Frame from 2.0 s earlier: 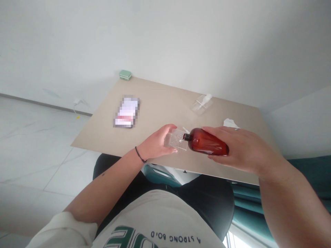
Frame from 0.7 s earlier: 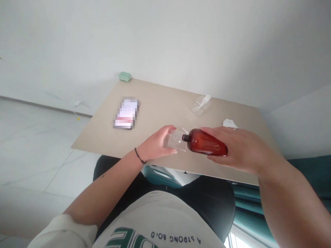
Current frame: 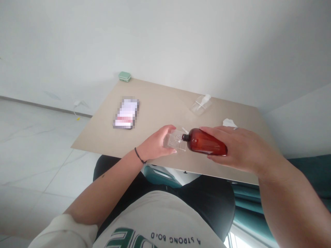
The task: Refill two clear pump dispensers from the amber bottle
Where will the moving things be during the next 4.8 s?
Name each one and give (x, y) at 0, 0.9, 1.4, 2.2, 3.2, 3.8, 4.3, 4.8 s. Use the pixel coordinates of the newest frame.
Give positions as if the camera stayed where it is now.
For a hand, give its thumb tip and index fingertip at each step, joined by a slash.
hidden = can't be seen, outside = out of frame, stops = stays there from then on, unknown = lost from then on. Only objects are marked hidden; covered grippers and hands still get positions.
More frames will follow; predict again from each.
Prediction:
amber bottle: (206, 142) (205, 142) (205, 142) (205, 142) (225, 127) (208, 116) stops
right hand: (208, 153)/(199, 131) (207, 152)/(198, 130) (206, 152)/(197, 131) (207, 153)/(198, 130) (213, 137)/(224, 116) (194, 124)/(211, 110) (192, 123)/(209, 111) (206, 133)/(208, 128)

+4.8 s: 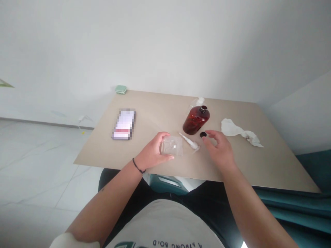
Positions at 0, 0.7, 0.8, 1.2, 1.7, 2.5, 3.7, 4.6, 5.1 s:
white pump head with tube: (191, 143) (203, 141) (208, 140) (198, 137) (183, 138) (176, 143) stops
left hand: (173, 157)/(169, 136) (171, 151)/(165, 128) (172, 152)/(165, 128) (173, 156)/(168, 132) (175, 158)/(170, 134) (175, 159)/(171, 135) stops
right hand: (202, 136)/(204, 131) (200, 143)/(202, 140) (206, 143)/(209, 138) (198, 142)/(195, 137) (184, 138)/(181, 138) (176, 128)/(180, 137) (176, 147)/(170, 137) (175, 149)/(171, 137) (178, 146)/(174, 138)

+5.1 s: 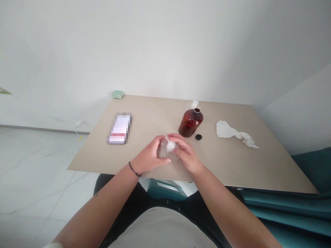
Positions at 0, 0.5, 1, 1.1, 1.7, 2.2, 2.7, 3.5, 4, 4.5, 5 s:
clear square dispenser bottle: (168, 151) (168, 151) (168, 150) (167, 150) (167, 150) (167, 151) (170, 151) (166, 149) (176, 154) (179, 159) (183, 156)
white pump head with tube: (170, 145) (171, 145) (171, 145) (171, 145) (171, 145) (171, 145) (171, 146) (166, 141) (179, 143) (180, 135) (183, 137)
white paper tissue: (226, 130) (226, 130) (226, 130) (226, 130) (226, 130) (226, 130) (226, 130) (215, 149) (191, 149) (193, 151) (195, 144)
left hand: (170, 160)/(168, 140) (170, 160)/(168, 140) (171, 160)/(168, 139) (170, 160)/(168, 140) (171, 160)/(168, 139) (170, 160)/(168, 141) (170, 161)/(167, 141) (169, 159)/(164, 137) (182, 166)/(172, 135) (162, 150)/(176, 130) (173, 156)/(173, 133)
right hand: (172, 149)/(169, 141) (170, 150)/(168, 144) (170, 149)/(166, 144) (169, 149)/(169, 146) (169, 150)/(165, 145) (167, 150)/(170, 146) (202, 140)/(196, 136) (221, 151)/(218, 148) (188, 165)/(191, 140) (200, 142)/(181, 135) (199, 155)/(190, 133)

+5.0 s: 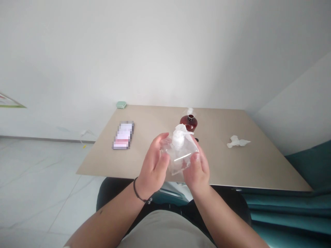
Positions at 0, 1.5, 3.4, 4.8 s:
clear square dispenser bottle: (178, 154) (173, 154) (158, 133) (158, 125)
white pump head with tube: (178, 138) (173, 147) (159, 127) (158, 119)
white paper tissue: (186, 143) (182, 157) (216, 149) hidden
left hand: (169, 153)/(169, 136) (178, 162)/(163, 141) (165, 139)/(154, 129) (162, 135)/(158, 117)
right hand: (192, 153)/(184, 135) (183, 147)/(175, 147) (225, 140)/(219, 139) unknown

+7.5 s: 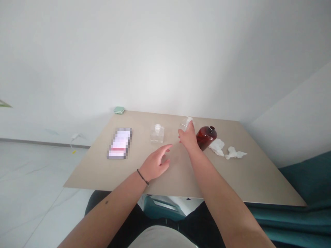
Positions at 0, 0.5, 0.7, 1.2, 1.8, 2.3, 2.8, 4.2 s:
clear square dispenser bottle: (184, 125) (183, 125) (181, 125) (179, 159) (178, 163) stops
white pump head with tube: (188, 120) (186, 120) (184, 122) (182, 154) (178, 157) stops
left hand: (167, 161)/(172, 146) (167, 162)/(172, 148) (166, 161)/(172, 148) (176, 170)/(172, 146) (174, 173)/(173, 151) stops

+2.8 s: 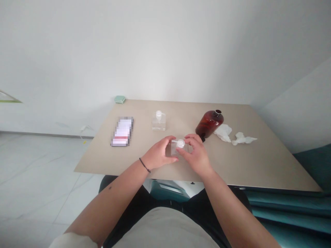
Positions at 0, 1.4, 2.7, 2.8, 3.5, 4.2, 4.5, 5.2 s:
white pump head with tube: (180, 143) (181, 144) (180, 142) (180, 143) (180, 143) (182, 142) (183, 142) (191, 139)
right hand: (177, 147)/(181, 145) (178, 151)/(179, 140) (179, 145)/(177, 134) (183, 148)/(175, 133) (176, 144)/(179, 140) (179, 144)/(180, 138) (184, 146)/(177, 137) (189, 142)/(184, 132)

